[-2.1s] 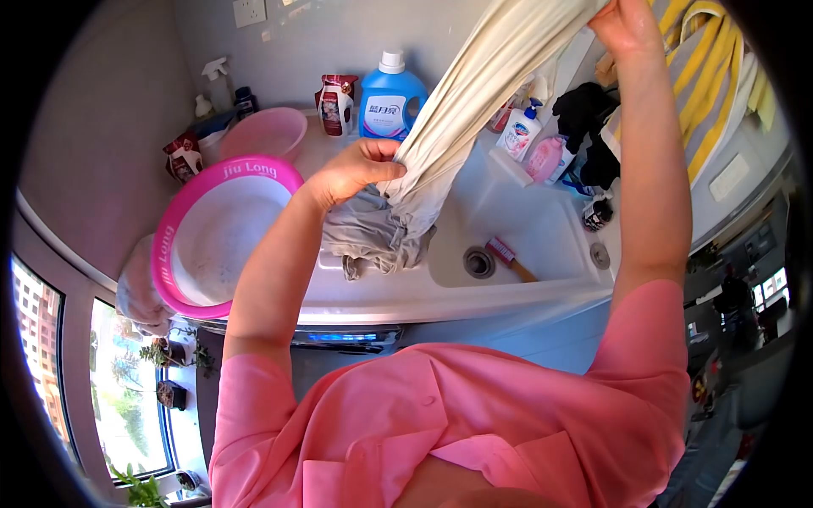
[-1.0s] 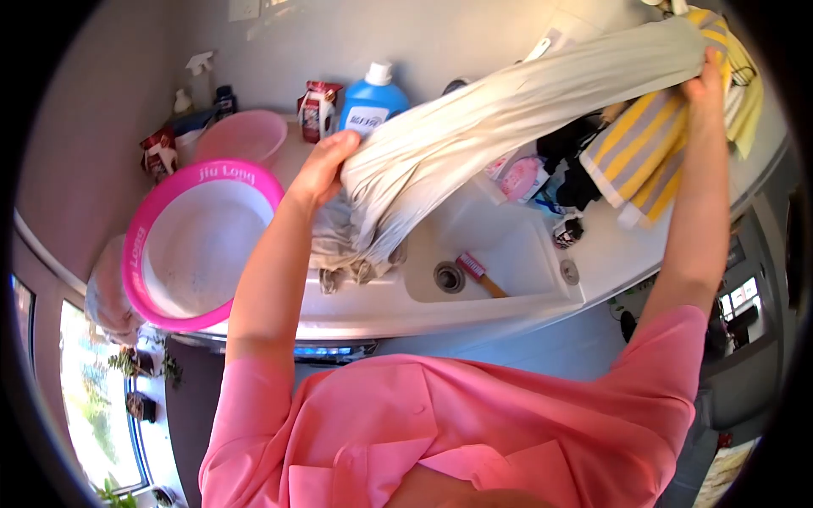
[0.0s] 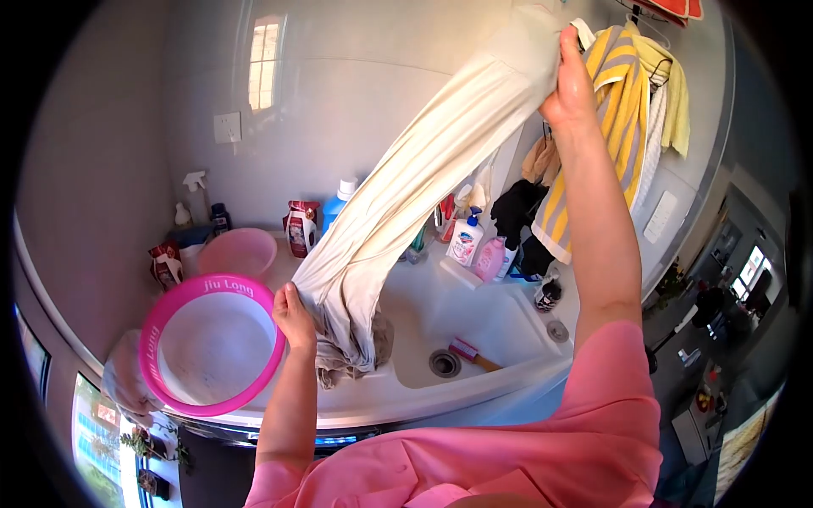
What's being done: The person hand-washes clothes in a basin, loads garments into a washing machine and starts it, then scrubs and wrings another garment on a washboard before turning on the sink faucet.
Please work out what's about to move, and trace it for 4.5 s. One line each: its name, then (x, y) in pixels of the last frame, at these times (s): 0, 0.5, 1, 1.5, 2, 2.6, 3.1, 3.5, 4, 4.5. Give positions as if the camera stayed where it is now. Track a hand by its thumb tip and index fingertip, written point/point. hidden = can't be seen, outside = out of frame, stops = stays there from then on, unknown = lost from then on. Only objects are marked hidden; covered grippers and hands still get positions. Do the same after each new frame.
light grey garment: (387, 216) (378, 251) (343, 284) (339, 313) (352, 335) (346, 345) (351, 350) (337, 347) (322, 343) (327, 338)
left hand: (288, 284)/(299, 288) (315, 225)/(318, 214) (339, 194)/(358, 198) (279, 264)/(306, 256) (305, 325)/(327, 315) (342, 342)/(342, 340) (337, 353)/(329, 351) (322, 339)/(336, 342) (340, 334)/(352, 345) (345, 334)/(360, 334)
right hand: (572, 28)/(533, 17) (412, 32)/(369, 50) (364, 151)/(339, 170) (381, 291)/(377, 293) (381, 296)/(376, 300) (364, 312)/(366, 318) (378, 333)/(378, 336) (357, 341)/(358, 345) (335, 330)/(347, 336) (341, 337)/(354, 342)

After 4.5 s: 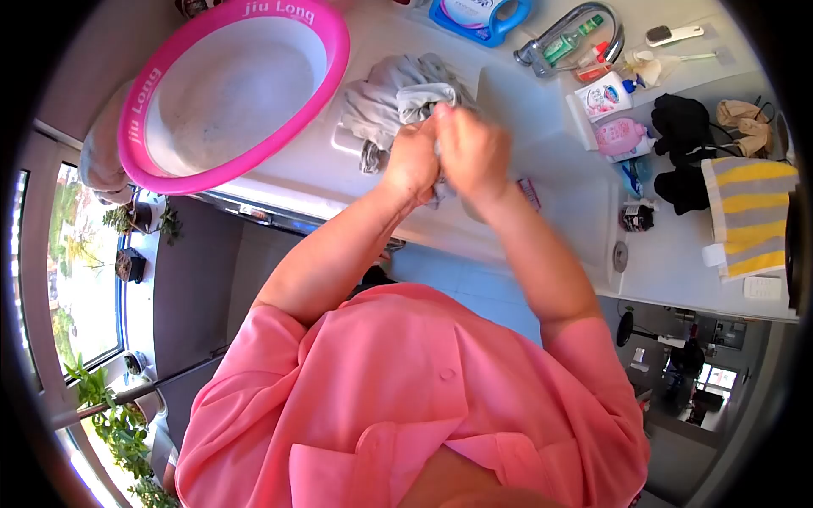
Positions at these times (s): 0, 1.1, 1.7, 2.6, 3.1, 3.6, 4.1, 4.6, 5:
light grey garment: (406, 108) (371, 96) (304, 116) (269, 95) (266, 100) (263, 87) (261, 70) (222, 105) (235, 144)
left hand: (436, 114)/(455, 123) (400, 60)/(435, 86) (237, 87)/(238, 87) (235, 26)/(248, 35) (232, 38)/(244, 40) (231, 34)/(241, 32) (163, 42)/(196, 42) (149, 48)/(182, 51) (186, 49)/(209, 49)
right hand: (434, 117)/(446, 132) (397, 74)/(424, 90) (251, 92)/(261, 87) (192, 21)/(211, 30) (203, 27)/(216, 44) (219, 16)/(237, 34) outside/(271, 18) (207, 64)/(225, 69) (165, 82)/(187, 81)

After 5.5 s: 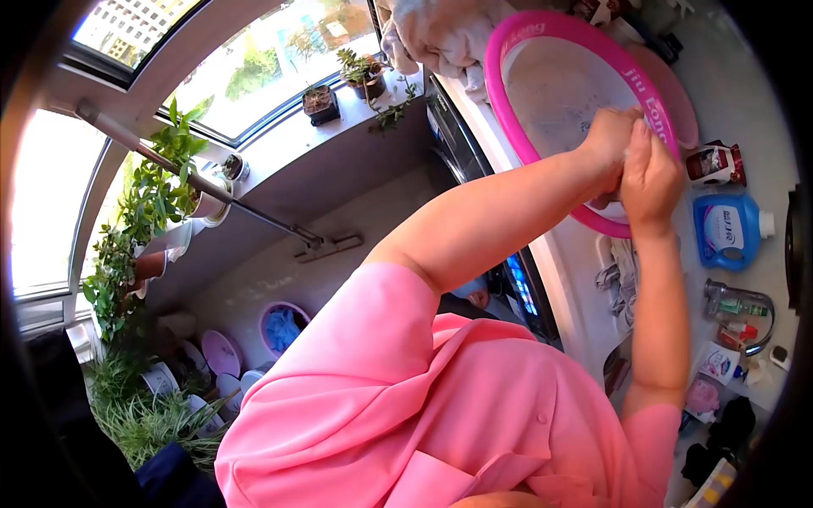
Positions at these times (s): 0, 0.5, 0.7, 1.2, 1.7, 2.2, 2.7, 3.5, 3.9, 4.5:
light grey garment: (612, 235) (616, 243) (621, 252) (657, 207) (682, 267) (705, 330) (697, 362) (689, 355) (684, 340) (666, 292)
left hand: (648, 120)/(657, 143) (659, 126)/(654, 136) (648, 115)/(648, 129) (654, 102)/(650, 131) (676, 143)/(678, 147) (734, 243)/(735, 246) (720, 284)/(719, 288) (691, 345)/(690, 328) (717, 282)/(713, 291) (704, 279)/(690, 281)
right hand: (645, 120)/(639, 129) (656, 132)/(644, 135) (652, 132)/(642, 137) (697, 155)/(680, 167) (717, 278)/(704, 286) (736, 378)/(728, 377) (721, 403)/(714, 402) (727, 372)/(719, 366) (716, 357)/(704, 353) (702, 302)/(692, 313)

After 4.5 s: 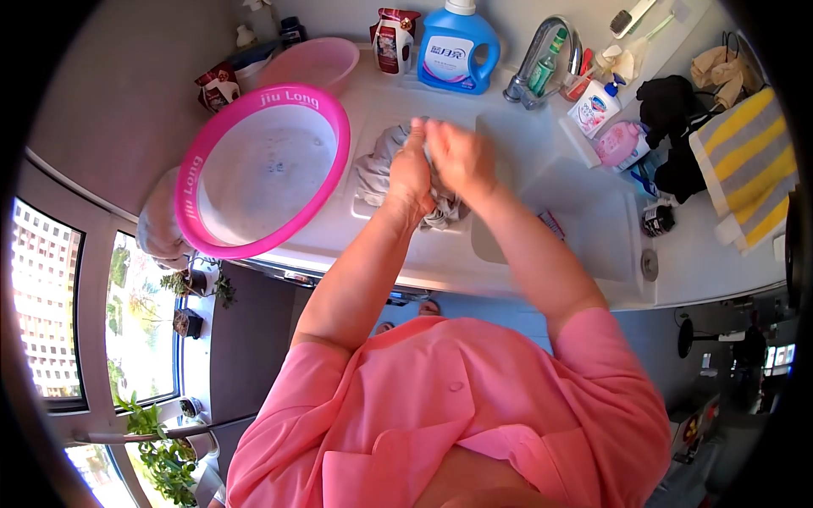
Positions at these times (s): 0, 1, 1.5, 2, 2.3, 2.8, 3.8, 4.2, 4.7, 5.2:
light grey garment: (400, 175) (436, 165) (433, 165) (415, 169) (437, 165) (445, 170) (441, 174) (441, 164) stops
left hand: (414, 122)/(432, 132) (383, 115)/(418, 125) (360, 115)/(411, 118) (331, 118)/(371, 110) (327, 115)/(369, 103) (342, 119)/(380, 110) (438, 171)/(440, 164) (437, 155)/(438, 149) (432, 156)/(433, 149) (427, 153)/(427, 145)
right hand: (422, 137)/(436, 151) (483, 108)/(477, 129) (497, 120)/(491, 147) (479, 190)/(473, 194) (541, 145)/(528, 159) (537, 141)/(515, 149) (588, 171)/(589, 167) (598, 165)/(600, 161) (638, 140)/(646, 141) (639, 138)/(642, 139)

